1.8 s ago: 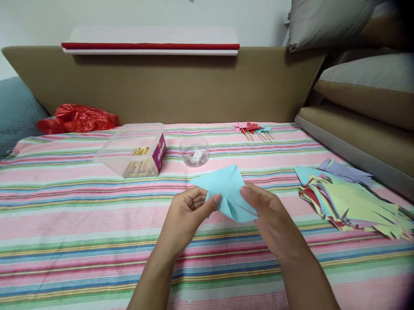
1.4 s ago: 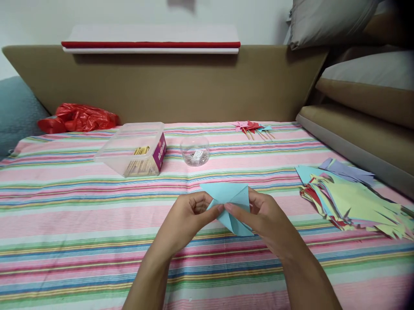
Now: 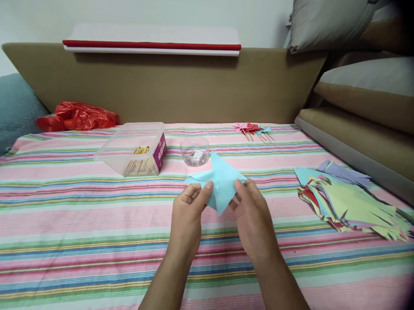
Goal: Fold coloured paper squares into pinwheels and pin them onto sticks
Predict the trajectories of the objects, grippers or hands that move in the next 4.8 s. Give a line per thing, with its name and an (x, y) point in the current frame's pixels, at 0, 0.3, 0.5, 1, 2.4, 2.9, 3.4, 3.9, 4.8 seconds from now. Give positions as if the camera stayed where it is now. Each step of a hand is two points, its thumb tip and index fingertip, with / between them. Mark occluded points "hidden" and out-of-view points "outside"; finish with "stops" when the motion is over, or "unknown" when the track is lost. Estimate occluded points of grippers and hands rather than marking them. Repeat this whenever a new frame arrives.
light blue paper pinwheel: (218, 183) (210, 182) (209, 181) (215, 183) (218, 185) (218, 183) (218, 184) (225, 193) (226, 183)
left hand: (214, 182)/(212, 195) (205, 179)/(203, 190) (206, 179)/(201, 194) (214, 184)/(211, 195) (220, 188)/(215, 200) (216, 186)/(210, 200) (217, 187)/(212, 200) (222, 196)/(213, 208) (224, 188)/(222, 191)
right hand: (236, 180)/(231, 176) (226, 201)/(217, 201) (218, 202)/(214, 205) (224, 192)/(223, 193) (224, 192)/(223, 193) (225, 194)/(228, 195) (224, 191)/(226, 196) (232, 193)/(225, 191) (229, 183)/(224, 181)

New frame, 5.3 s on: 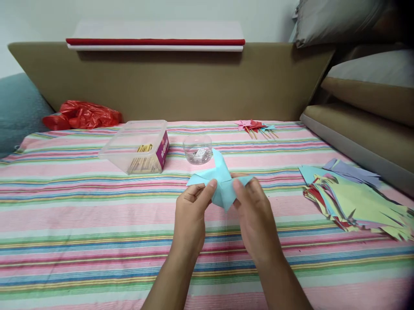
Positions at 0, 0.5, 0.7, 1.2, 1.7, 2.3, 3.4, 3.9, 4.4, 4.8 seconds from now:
light blue paper pinwheel: (219, 181) (212, 182) (214, 182) (217, 182) (219, 183) (221, 182) (217, 181) (145, 167) (134, 175) (123, 176)
left hand: (217, 179)/(216, 190) (209, 178)/(207, 192) (213, 179)/(210, 194) (218, 183)/(218, 193) (220, 184)/(219, 193) (223, 186)/(219, 195) (217, 181)/(212, 191) (146, 166)/(145, 179) (127, 175)/(137, 179) (118, 176)/(129, 178)
right hand: (237, 180)/(232, 177) (227, 201)/(221, 205) (228, 201)/(222, 205) (228, 190)/(228, 190) (227, 191)/(228, 193) (226, 190)/(228, 195) (225, 189)/(230, 188) (213, 158)/(213, 161) (190, 152)/(193, 148) (190, 154)/(192, 151)

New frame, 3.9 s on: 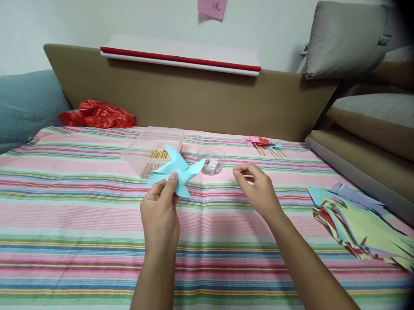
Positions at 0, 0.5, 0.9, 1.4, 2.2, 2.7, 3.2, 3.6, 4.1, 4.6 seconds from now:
light blue paper pinwheel: (177, 173) (163, 179) (153, 180) (169, 178) (219, 182) (236, 192) (253, 199) (260, 202) (263, 202) (264, 201)
left hand: (179, 173)/(175, 185) (159, 179)/(165, 184) (150, 179)/(157, 182) (168, 178)/(170, 184) (221, 184)/(215, 189) (240, 194)/(233, 202) (255, 202)/(247, 214) (262, 206)/(257, 214) (264, 208)/(261, 204) (265, 208)/(266, 206)
right hand: (235, 171)/(234, 173) (204, 161)/(206, 157) (202, 163)/(204, 160) (257, 198)/(256, 204) (269, 222)/(257, 212) (279, 210)/(272, 206) (270, 214)/(264, 215) (273, 214)/(265, 215) (274, 212)/(270, 214) (274, 212)/(272, 213)

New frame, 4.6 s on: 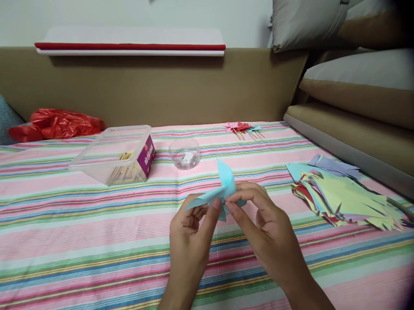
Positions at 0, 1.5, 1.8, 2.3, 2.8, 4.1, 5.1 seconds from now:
light blue paper pinwheel: (221, 193) (232, 195) (234, 195) (226, 219) (225, 217) (239, 191) (225, 199)
left hand: (220, 201)/(222, 198) (224, 207)/(225, 210) (222, 209)/(225, 209) (204, 219)/(226, 216) (198, 218)/(224, 213) unknown
right hand: (231, 203)/(228, 205) (235, 201)/(230, 195) (234, 201)/(229, 197) (236, 209)/(230, 211) (242, 211)/(229, 213) (246, 190)/(245, 192) (229, 198)/(228, 205)

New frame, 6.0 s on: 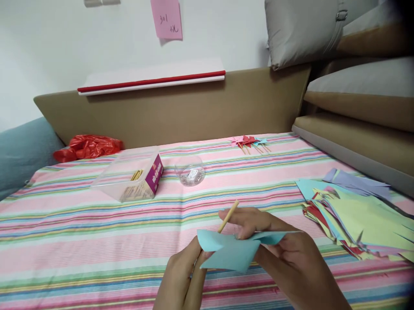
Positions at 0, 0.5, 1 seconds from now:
light blue paper pinwheel: (241, 247) (229, 253) (229, 247)
thin wooden stick: (217, 234) (210, 240) (212, 239)
left hand: (215, 249)/(225, 260) (204, 251)/(219, 259) (201, 254)/(209, 275)
right hand: (243, 236)/(238, 241) (234, 242)/(226, 243) (234, 237)/(228, 241)

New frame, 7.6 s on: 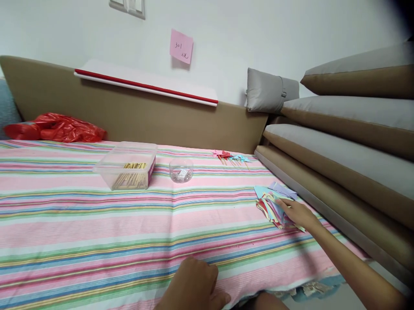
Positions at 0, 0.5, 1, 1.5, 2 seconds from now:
pale yellow paper square: (286, 205) (287, 208) (261, 206) (204, 202) (191, 205)
left hand: (223, 298)/(213, 299) (223, 297)/(214, 299) (224, 253)/(218, 257) (199, 206)/(199, 198) (187, 202)/(190, 203)
right hand: (277, 200)/(277, 201) (290, 204)/(293, 210) unknown

